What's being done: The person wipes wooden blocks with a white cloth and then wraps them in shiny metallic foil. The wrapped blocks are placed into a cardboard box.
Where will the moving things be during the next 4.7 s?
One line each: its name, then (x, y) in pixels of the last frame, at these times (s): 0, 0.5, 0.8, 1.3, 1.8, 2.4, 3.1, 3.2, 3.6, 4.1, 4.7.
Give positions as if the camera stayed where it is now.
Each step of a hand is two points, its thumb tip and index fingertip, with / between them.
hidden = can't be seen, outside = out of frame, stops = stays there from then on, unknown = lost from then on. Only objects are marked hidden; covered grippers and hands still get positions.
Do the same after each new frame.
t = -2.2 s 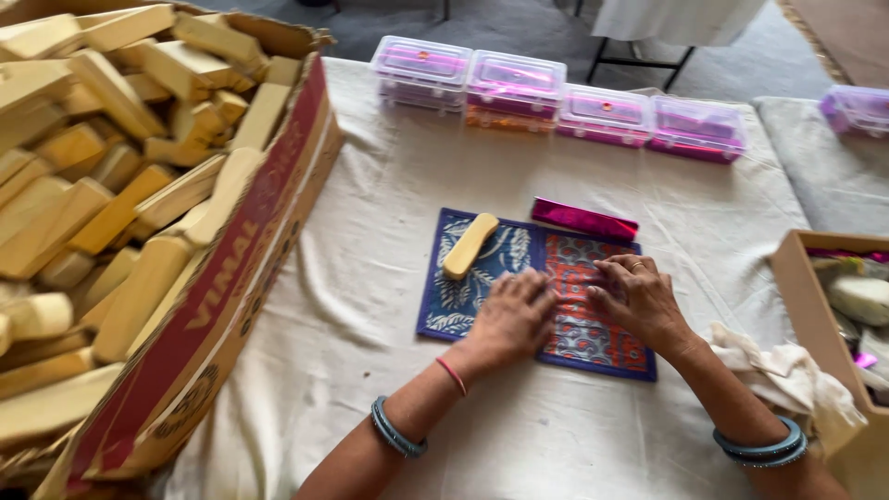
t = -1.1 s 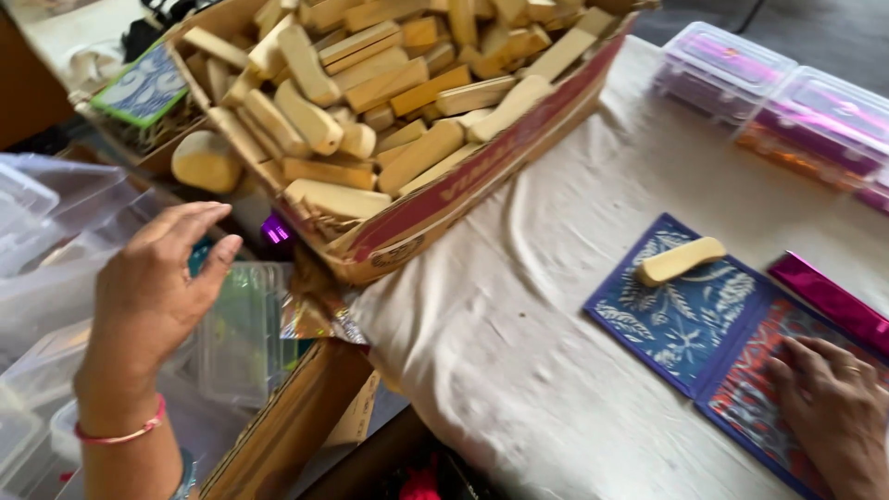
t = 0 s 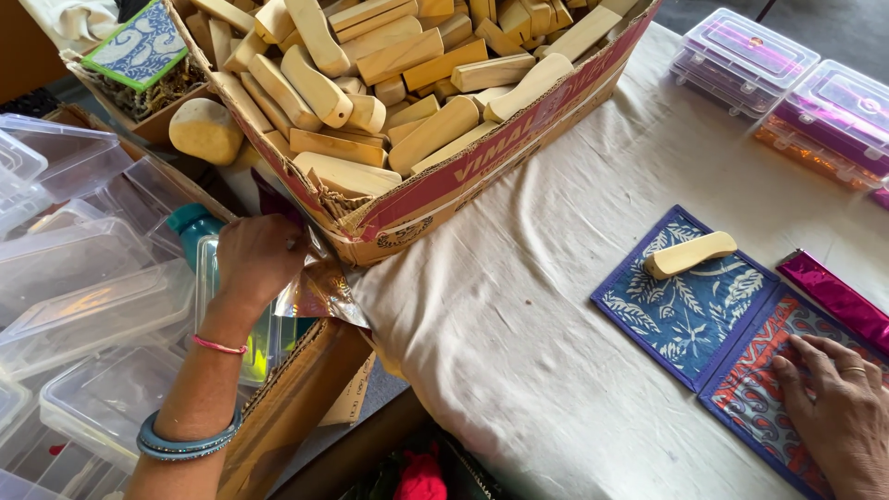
purple metallic foil sheet: (285, 213) (285, 213) (285, 213) (285, 213) (284, 219) (305, 193) (695, 365) (688, 372) (666, 372) (638, 359) (626, 375)
left hand: (304, 240)/(297, 243) (316, 230)/(292, 238) (305, 230)/(303, 225) (303, 232)/(296, 220) (253, 187)/(251, 186) (348, 183)/(354, 172) (768, 379)/(771, 386) (761, 374)/(767, 381) (712, 389)/(715, 375) (697, 382)/(694, 374) (699, 398)/(673, 388)
right hand: (777, 363)/(799, 346) (779, 362)/(801, 345) (781, 363)/(803, 346) (783, 364)/(802, 348) (787, 366)/(807, 350) (782, 362)/(799, 346) (724, 429)/(770, 388) (724, 427)/(749, 396) (708, 408)/(715, 386) (730, 405)/(721, 388) (708, 406)/(707, 399)

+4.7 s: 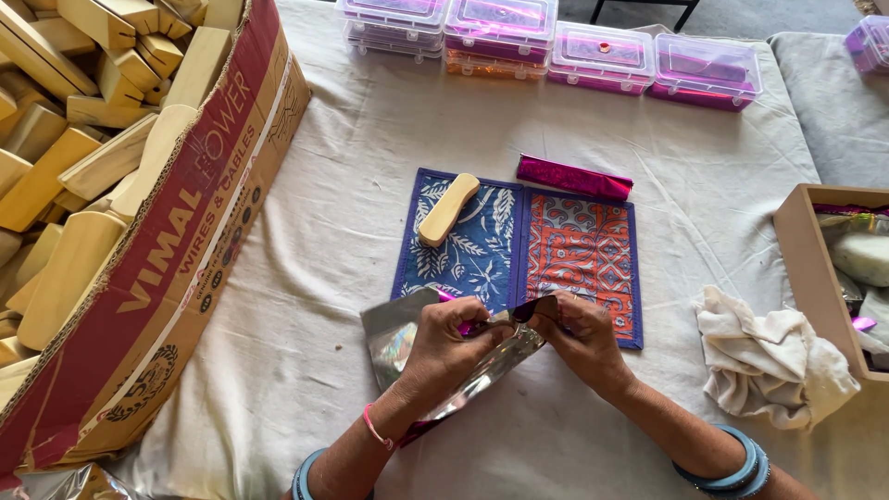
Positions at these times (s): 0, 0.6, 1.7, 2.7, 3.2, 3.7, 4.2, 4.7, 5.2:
purple metallic foil sheet: (447, 356) (443, 370) (445, 286) (458, 288) (457, 286) (496, 265) (436, 326) (488, 332) (415, 277)
second purple metallic foil sheet: hidden hidden (506, 334) outside outside (93, 468) (93, 468) (93, 468) hidden
left hand: (510, 332)/(489, 337) (512, 337)/(490, 339) (418, 250)/(414, 276) (420, 265)/(409, 257) (385, 321)/(378, 316) (440, 246)/(433, 245) (455, 261)/(444, 267) (524, 244)/(511, 248) (544, 233)/(536, 252)
right hand: (534, 322)/(531, 316) (530, 342)/(541, 313) (561, 322)/(567, 312) outside outside outside/(85, 493) (475, 309)/(483, 250) (535, 288)/(543, 250) (533, 307)/(567, 243)

